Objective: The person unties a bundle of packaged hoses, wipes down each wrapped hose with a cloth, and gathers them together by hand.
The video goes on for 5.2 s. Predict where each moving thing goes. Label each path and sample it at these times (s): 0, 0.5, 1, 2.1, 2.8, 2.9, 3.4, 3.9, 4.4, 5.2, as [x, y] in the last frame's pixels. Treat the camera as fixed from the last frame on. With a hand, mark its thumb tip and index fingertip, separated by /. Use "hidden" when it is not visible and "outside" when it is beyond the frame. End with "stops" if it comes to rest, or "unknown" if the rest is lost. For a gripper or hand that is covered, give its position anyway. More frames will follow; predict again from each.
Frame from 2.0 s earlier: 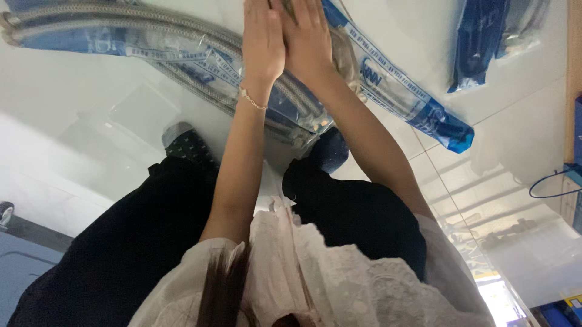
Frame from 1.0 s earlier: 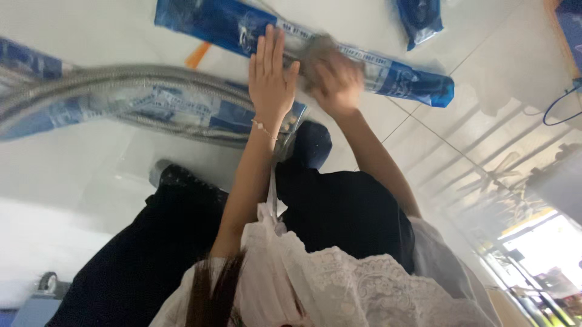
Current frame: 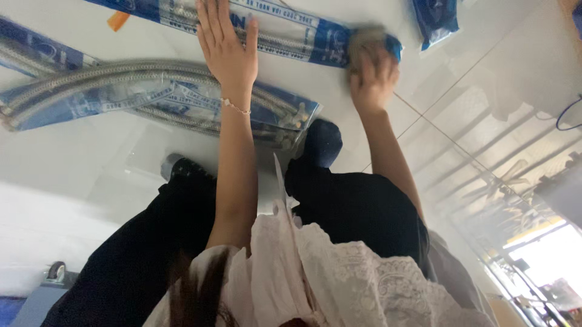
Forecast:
grey-brown cloth: [366, 47] [329, 54] [317, 33] [277, 76] [169, 7] [182, 8] [266, 29] [201, 8] [191, 14] [299, 42]
hose in wide blue wrapper: [246, 25] [254, 37] [140, 4] [61, 43] stops
curved hose in blue-clear wrapper: [435, 16] [435, 16] [435, 16] outside outside outside outside outside outside [143, 32]
orange tie strap: [118, 20] hidden hidden outside [171, 55] stops
left hand: [254, 23]/outside [253, 20]/[262, 14] outside outside [120, 20]/outside [118, 25]/outside [121, 20]/outside [112, 13]/outside [124, 26]/outside [178, 15]/outside
right hand: [356, 72]/[360, 52] [328, 63]/[327, 35] outside [300, 63]/[290, 48] [176, 10]/outside [148, 16]/outside [260, 49]/[253, 31] [204, 31]/[192, 11] [202, 44]/[188, 18] [294, 67]/[292, 46]

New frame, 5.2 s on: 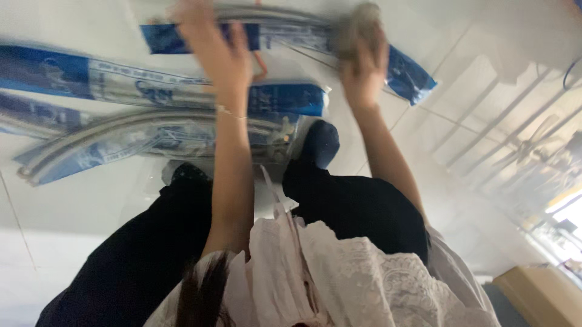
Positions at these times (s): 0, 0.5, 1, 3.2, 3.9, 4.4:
grey-brown cloth: [356, 32] [369, 53] [334, 52] [343, 21] [271, 8] [251, 10]
curved hose in blue-clear wrapper: [296, 32] [296, 44] [281, 43] [303, 35] [339, 13] [331, 15]
left hand: [241, 25]/outside [302, 46]/[284, 17] [315, 59]/[311, 25] [238, 14]/[238, 15] [186, 28]/outside [181, 45]/[165, 5]
right hand: [351, 59]/[351, 37] [364, 70]/[361, 53] [316, 63]/[321, 37] [341, 31]/[334, 20] [252, 48]/[246, 21] [256, 49]/[241, 20]

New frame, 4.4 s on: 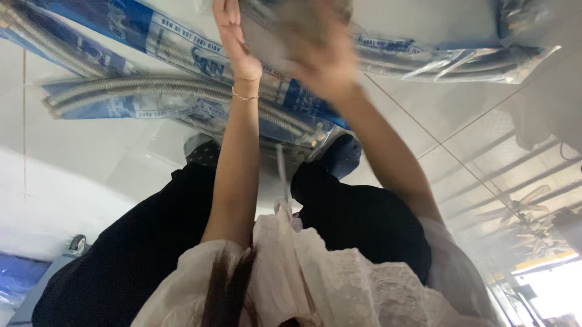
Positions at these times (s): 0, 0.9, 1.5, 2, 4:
grey-brown cloth: [305, 25] [362, 24] [406, 54] [417, 58] [506, 81]
curved hose in blue-clear wrapper: [382, 55] [401, 52] [382, 40] [382, 62] [376, 50]
left hand: [225, 39]/outside [283, 46]/outside [287, 9]/outside [381, 61]/[369, 29] [409, 62]/[411, 25]
right hand: [297, 63]/[292, 33] [353, 56]/[346, 29] [399, 80]/[393, 73] [390, 88]/[393, 69] [523, 75]/[532, 67]

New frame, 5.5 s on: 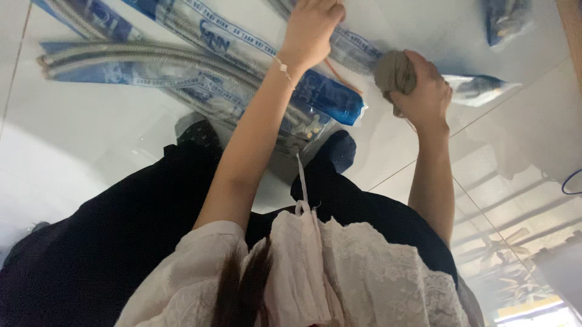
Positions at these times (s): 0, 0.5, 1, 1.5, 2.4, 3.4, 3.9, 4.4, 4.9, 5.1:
grey-brown cloth: [394, 74] [303, 74] [426, 31] [458, 4] [390, 76] [367, 35] outside [309, 1] [424, 42] outside
curved hose in blue-clear wrapper: [346, 45] [226, 42] [189, 39] stops
braided hose pair in blue wrapper: [505, 20] [505, 20] [505, 20] [523, 12] [429, 20] [394, 1] [380, 3] outside [381, 4] [379, 13]
left hand: [324, 25]/[340, 16] outside outside outside unknown
right hand: [394, 90]/[409, 49] [307, 101]/[306, 52] [425, 25]/[459, 8] outside [396, 83]/[415, 62] [377, 50]/[395, 17] [336, 22]/outside outside [405, 56]/[433, 31] [305, 13]/outside

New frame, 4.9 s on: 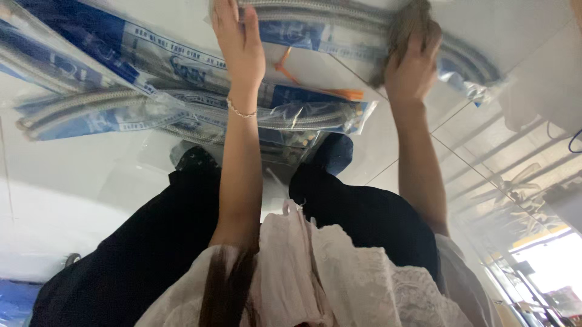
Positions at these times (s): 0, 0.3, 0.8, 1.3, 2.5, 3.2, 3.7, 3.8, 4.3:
grey-brown cloth: [409, 35] [303, 25] [344, 24] [314, 55] [407, 59] [431, 62] [364, 29] [381, 33] [388, 31]
braided hose pair in blue wrapper: [364, 32] [365, 41] [383, 40] [371, 63] [382, 54] [373, 41] [357, 24] [349, 25] [356, 22]
left hand: [249, 14]/outside [234, 28]/outside [259, 27]/[257, 2] [286, 38]/[264, 21] [311, 42]/[276, 16] [279, 32]/[246, 4] [317, 24]/outside [315, 23]/outside [371, 36]/[364, 7]
right hand: [394, 53]/[414, 21] [285, 46]/[282, 9] [325, 59]/[314, 27] [316, 73]/[301, 56] [399, 74]/[404, 43] [418, 83]/[412, 57] [372, 46]/[355, 21] [390, 53]/[383, 33] [385, 47]/[388, 14]

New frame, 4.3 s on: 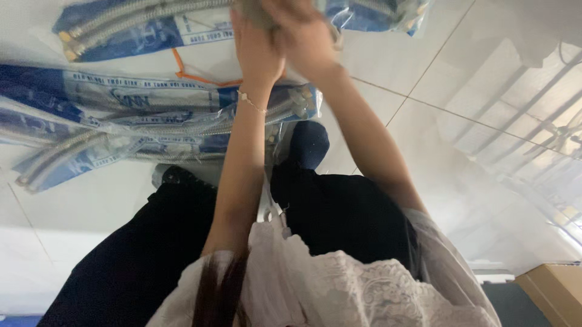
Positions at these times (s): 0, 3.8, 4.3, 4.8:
grey-brown cloth: [286, 16] [198, 36] [275, 47] [263, 33]
braided hose pair in blue wrapper: [241, 18] [257, 29] [268, 36] [298, 28]
left hand: [278, 25]/outside [139, 55]/[121, 22] [178, 34]/[129, 23] [220, 23]/[204, 1]
right hand: [291, 33]/outside [172, 45]/[170, 27] [286, 72]/[263, 47] [234, 43]/[224, 16]

